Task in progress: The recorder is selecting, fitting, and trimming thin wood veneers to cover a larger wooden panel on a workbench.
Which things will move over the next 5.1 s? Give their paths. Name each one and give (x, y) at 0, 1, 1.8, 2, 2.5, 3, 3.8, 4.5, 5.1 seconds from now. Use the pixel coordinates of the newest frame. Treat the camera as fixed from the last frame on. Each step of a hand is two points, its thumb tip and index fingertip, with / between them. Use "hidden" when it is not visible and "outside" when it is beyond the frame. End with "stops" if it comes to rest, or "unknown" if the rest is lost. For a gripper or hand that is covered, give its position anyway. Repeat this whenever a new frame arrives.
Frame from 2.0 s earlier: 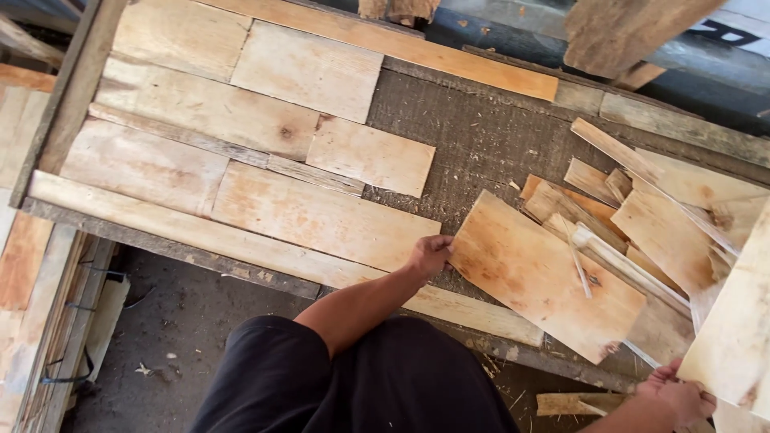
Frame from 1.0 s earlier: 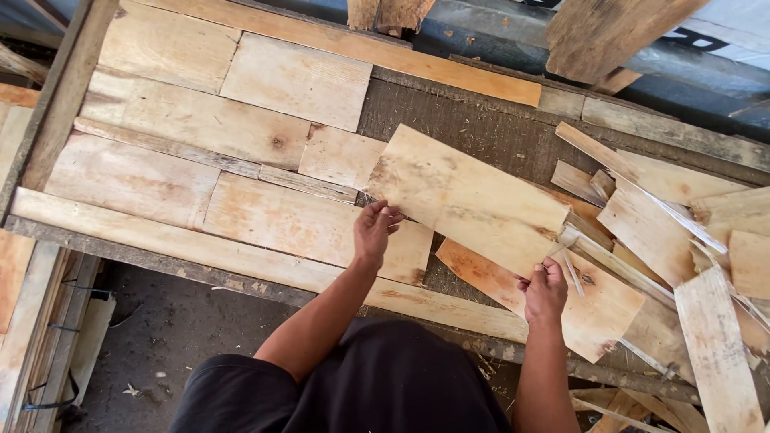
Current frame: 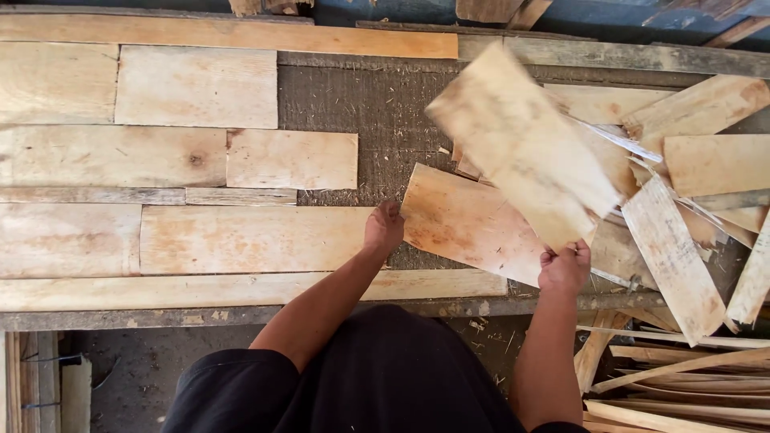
pale veneer sheet with grey stains: (523, 142) (686, 132) (613, 159) (617, 165) (566, 126) (441, 141) (289, 162) (119, 127) (114, 122)
wide orange veneer sheet with a knot: (487, 229) (462, 223) (391, 111) (404, 114) (475, 168) (516, 262) (518, 218) stops
left hand: (402, 214)/(399, 207) (350, 197)/(356, 195) (303, 121)/(306, 119) (315, 122)/(318, 119) (390, 163)/(392, 159) (436, 223)/(437, 221) (318, 212)/(319, 211) (161, 163)/(159, 163) (146, 146)/(145, 148)
right hand: (571, 241)/(574, 234) (635, 267)/(641, 256) (613, 270)/(615, 262) (613, 274)/(620, 267) (597, 239)/(592, 230) (518, 214)/(522, 203) (384, 198)/(382, 193) (349, 204)/(350, 195) (353, 197)/(356, 190)

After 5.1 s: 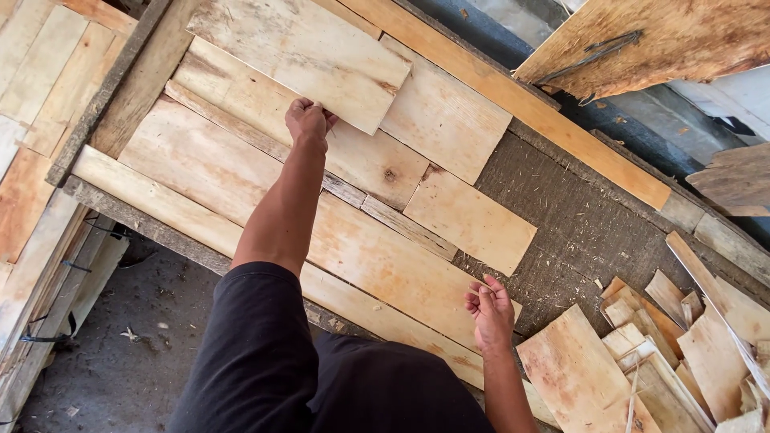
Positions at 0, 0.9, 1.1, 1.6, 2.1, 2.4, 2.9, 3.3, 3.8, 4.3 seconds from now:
pale veneer sheet with grey stains: (301, 51) (303, 55) (301, 61) (287, 122) (285, 196) stops
tan veneer sheet with a dark corner mark: (351, 17) (351, 17) (351, 17) (351, 17) (351, 17) (351, 17) (302, 35) (298, 35) (276, 20) (415, 159)
left hand: (319, 98)/(316, 99) (319, 99)/(318, 100) (316, 102)/(316, 103) (297, 190)/(298, 189) (282, 247)/(276, 254) (247, 105)/(228, 94) (233, 24)/outside outside outside (331, 133)/(334, 126)
right hand: (483, 288)/(485, 278) (483, 286)/(483, 277) (481, 277)/(481, 267) (482, 208)/(489, 199) (414, 175)/(415, 148) (392, 178)/(398, 130) (388, 172)/(397, 127) (390, 173)/(399, 128) (391, 178)/(402, 135) (463, 238)/(463, 231)

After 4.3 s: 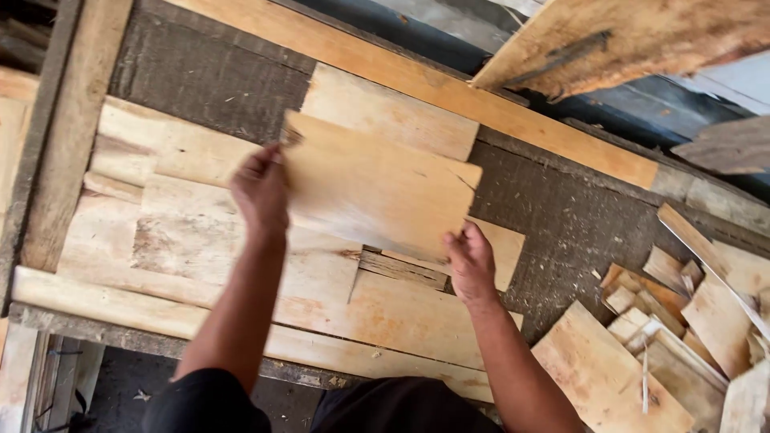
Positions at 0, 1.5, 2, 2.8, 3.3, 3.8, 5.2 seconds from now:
pale veneer sheet with grey stains: (235, 250) (235, 250) (235, 250) (219, 234) (214, 227) (190, 176) (187, 86)
tan veneer sheet with a dark corner mark: (379, 186) (448, 332) stops
short whitish veneer sheet: (391, 118) (408, 155) (455, 161) (415, 163) stops
left hand: (281, 156)/(282, 147) (317, 161)/(306, 134) (364, 159)/(360, 134) (215, 273)/(199, 282) (228, 255)/(224, 256) (218, 210)/(211, 207) (222, 121)/(213, 137)
right hand: (449, 237)/(448, 226) (473, 204)/(475, 197) (515, 202)/(518, 198) (341, 270)/(329, 247) (345, 272)/(331, 240) (370, 242)/(365, 216) (335, 134)/(342, 130)

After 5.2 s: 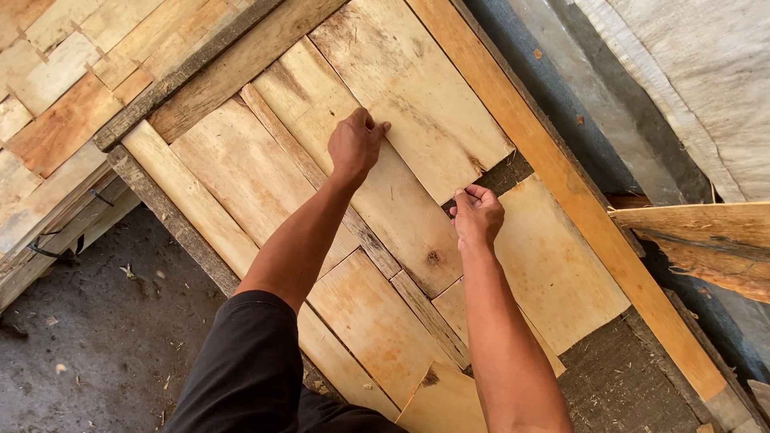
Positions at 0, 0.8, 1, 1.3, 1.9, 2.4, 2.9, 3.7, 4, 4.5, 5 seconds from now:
pale veneer sheet with grey stains: (411, 94) (428, 89) stops
short whitish veneer sheet: (553, 265) (553, 265) (553, 265) (553, 265) (553, 265) (553, 265) (553, 265) (550, 249) (546, 238) (536, 223) (538, 224)
left hand: (387, 125)/(370, 131) (394, 136)/(369, 93) (396, 136)/(369, 93) (398, 136)/(370, 93) (397, 134)/(371, 90) (396, 133)/(370, 89) (399, 131)/(371, 86) (445, 166)/(431, 120) (468, 193)/(449, 134) (461, 181)/(449, 133) (462, 181)/(450, 132)
right hand: (459, 190)/(465, 190) (464, 195)/(467, 191) (463, 196)/(470, 190) (463, 198)/(468, 193) (450, 202)/(460, 193) (451, 200)/(457, 193) (435, 218)/(441, 194) (541, 297)/(595, 307) (532, 288)/(588, 301) (519, 275)/(572, 283) (517, 279)/(569, 283)

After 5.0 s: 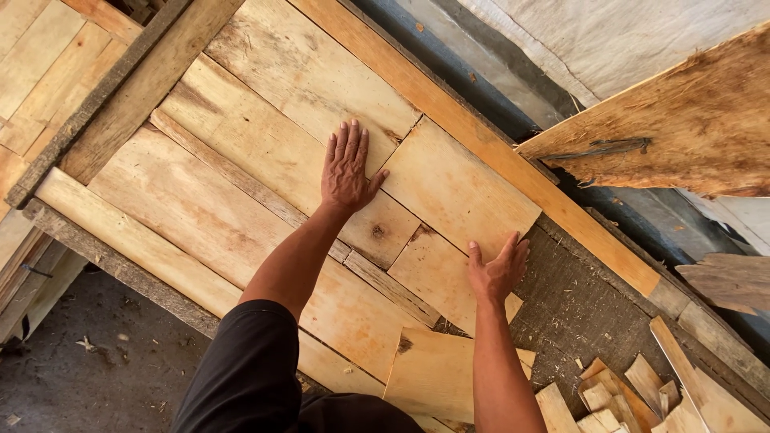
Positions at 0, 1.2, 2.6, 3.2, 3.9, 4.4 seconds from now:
wide orange veneer sheet with a knot: (556, 410) (556, 410) outside (625, 424) (504, 268) (439, 181)
tan veneer sheet with a dark corner mark: (450, 376) (450, 376) (477, 394) outside outside outside
short whitish veneer sheet: (458, 190) (476, 187) stops
long pale veneer with a round orange spot: hidden (714, 417) (714, 417) (714, 417) (714, 417) (697, 388)
long narrow tapered veneer strip: (682, 367) (682, 367) (682, 367) (682, 367) (682, 367) (641, 341)
left hand: (388, 169)/(362, 127) (383, 322)/(378, 319) (396, 360)/(401, 353) (440, 393)/(432, 377) (438, 297)/(440, 284) (343, 244)/(342, 221)
right hand: (472, 243)/(520, 232) (526, 426)/(543, 412) outside outside (604, 378)/(597, 377) (594, 326)/(639, 307)

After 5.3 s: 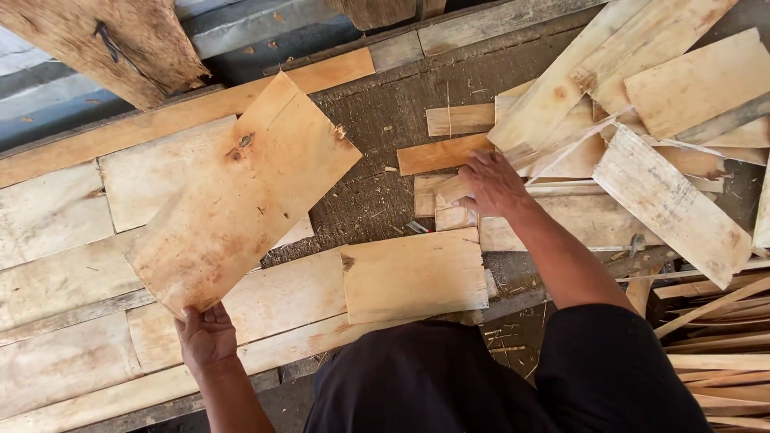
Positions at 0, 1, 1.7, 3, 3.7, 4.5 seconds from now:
wide orange veneer sheet with a knot: (247, 195) (426, 184) (360, 133) (685, 146) (693, 176) outside
tan veneer sheet with a dark corner mark: (415, 275) (415, 275) (415, 275) (432, 291) (441, 311) (490, 276)
long pale veneer with a round orange spot: (563, 87) (583, 95) stops
left hand: (184, 308)/(179, 295) (321, 232)/(323, 225) (281, 195)/(277, 189) (363, 305)/(354, 299) (364, 314)/(367, 312) (406, 285)/(405, 285)
right hand: (463, 200)/(466, 168) (538, 187)/(542, 168) (460, 120)/(466, 107) (658, 241)/(666, 235) (659, 240)/(650, 235) (699, 184)/(697, 178)

